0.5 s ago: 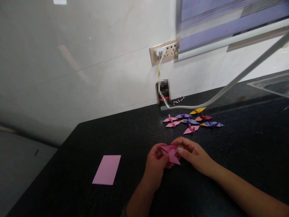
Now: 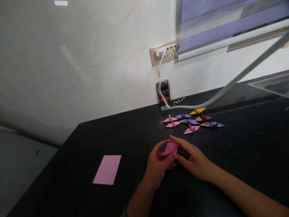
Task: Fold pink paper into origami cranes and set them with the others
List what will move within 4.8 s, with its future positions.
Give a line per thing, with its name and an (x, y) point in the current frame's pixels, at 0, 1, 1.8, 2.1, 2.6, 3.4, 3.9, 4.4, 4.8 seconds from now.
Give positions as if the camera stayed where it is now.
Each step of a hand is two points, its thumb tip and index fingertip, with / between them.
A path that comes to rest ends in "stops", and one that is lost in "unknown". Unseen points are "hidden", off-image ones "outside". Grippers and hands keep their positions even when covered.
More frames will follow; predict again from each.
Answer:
partly folded pink origami paper: (171, 150) (170, 155) (171, 158) (171, 157) (171, 159) (172, 162) stops
left hand: (174, 155)/(166, 143) (163, 147)/(172, 151) (169, 150)/(174, 159) (169, 150)/(173, 153) (169, 151)/(173, 154) (167, 151)/(170, 159) stops
right hand: (177, 155)/(170, 138) (174, 150)/(170, 150) (174, 149)/(173, 158) (174, 150)/(171, 153) (174, 149)/(173, 154) (173, 155)/(174, 158) stops

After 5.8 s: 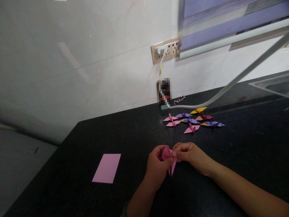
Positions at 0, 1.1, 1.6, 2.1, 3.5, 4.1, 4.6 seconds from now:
partly folded pink origami paper: (170, 159) (171, 158) (172, 157) (173, 159) (167, 155) stops
left hand: (174, 158)/(170, 149) (172, 158)/(174, 151) (173, 159)/(175, 151) (173, 160)/(171, 149) (168, 155)/(164, 145) (171, 154)/(168, 147) (169, 153)/(166, 145)
right hand: (174, 153)/(175, 158) (173, 149)/(173, 156) (173, 150)/(172, 151) (173, 148)/(173, 153) (173, 155)/(174, 158) stops

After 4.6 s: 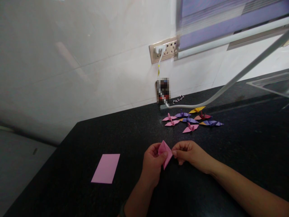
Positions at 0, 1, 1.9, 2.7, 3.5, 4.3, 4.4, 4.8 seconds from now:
partly folded pink origami paper: (165, 154) (169, 151) (166, 149) (168, 148) (169, 149) (170, 150) (171, 151) (167, 145)
left hand: (167, 152)/(165, 145) (167, 150)/(167, 142) (167, 150)/(163, 141) (169, 151)/(163, 142) (171, 153)/(166, 144) (173, 155)/(169, 146) (173, 156)/(170, 147) (167, 151)/(163, 143)
right hand: (173, 153)/(173, 156) (175, 152)/(173, 154) (175, 154)/(172, 156) (175, 151)/(173, 155) (176, 151)/(173, 155) (176, 152)/(176, 158) (177, 152)/(177, 159) (179, 141)/(177, 145)

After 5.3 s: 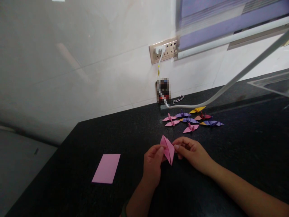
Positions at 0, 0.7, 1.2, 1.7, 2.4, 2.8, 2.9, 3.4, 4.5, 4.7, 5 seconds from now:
partly folded pink origami paper: (168, 149) (169, 153) (171, 157) (169, 154) (171, 153) (172, 153) (172, 153) (172, 153) (171, 157) stops
left hand: (164, 151)/(166, 148) (173, 155)/(164, 140) (174, 159)/(165, 141) (172, 157)/(164, 141) (165, 147)/(170, 151) (169, 151)/(172, 152) (168, 151)/(173, 152) (171, 153)/(172, 154) (169, 151)/(169, 157) stops
right hand: (175, 146)/(173, 146) (172, 152)/(173, 155) (172, 152)/(172, 156) (173, 150)/(173, 150) (174, 149)/(174, 152) (172, 153)/(173, 152) (172, 152)/(173, 152) (173, 154)/(174, 153) (173, 150)/(173, 155) (173, 149)/(174, 155) (174, 147)/(172, 150)

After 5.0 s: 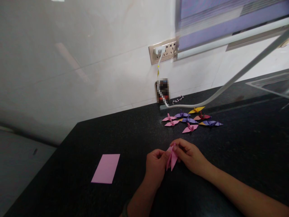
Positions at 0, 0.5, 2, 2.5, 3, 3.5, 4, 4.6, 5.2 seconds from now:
left hand: (170, 151)/(170, 158) (169, 152)/(170, 159) (166, 149)/(169, 155) (168, 150)/(171, 152) (169, 152)/(171, 156) (168, 150)/(172, 157) (168, 151)/(171, 156) (169, 151)/(171, 151) (165, 148)/(170, 156)
right hand: (174, 147)/(171, 149) (175, 145)/(174, 152) (170, 155)/(169, 152) (172, 150)/(170, 151) (172, 151)/(171, 154) (173, 150)/(172, 155) (171, 152)/(167, 154) (171, 152)/(166, 152) (172, 151)/(167, 149)

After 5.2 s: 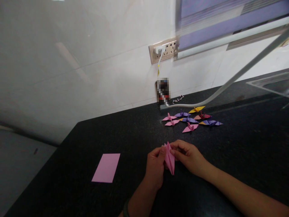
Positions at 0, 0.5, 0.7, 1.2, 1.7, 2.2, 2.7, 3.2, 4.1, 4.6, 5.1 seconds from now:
left hand: (166, 147)/(171, 156) (166, 149)/(171, 150) (166, 149)/(171, 150) (168, 151)/(171, 157) (169, 152)/(171, 157) (169, 152)/(171, 155) (169, 149)/(173, 150) (168, 148)/(174, 152) (171, 151)/(175, 152) (170, 151)/(174, 149) (171, 153)/(174, 153)

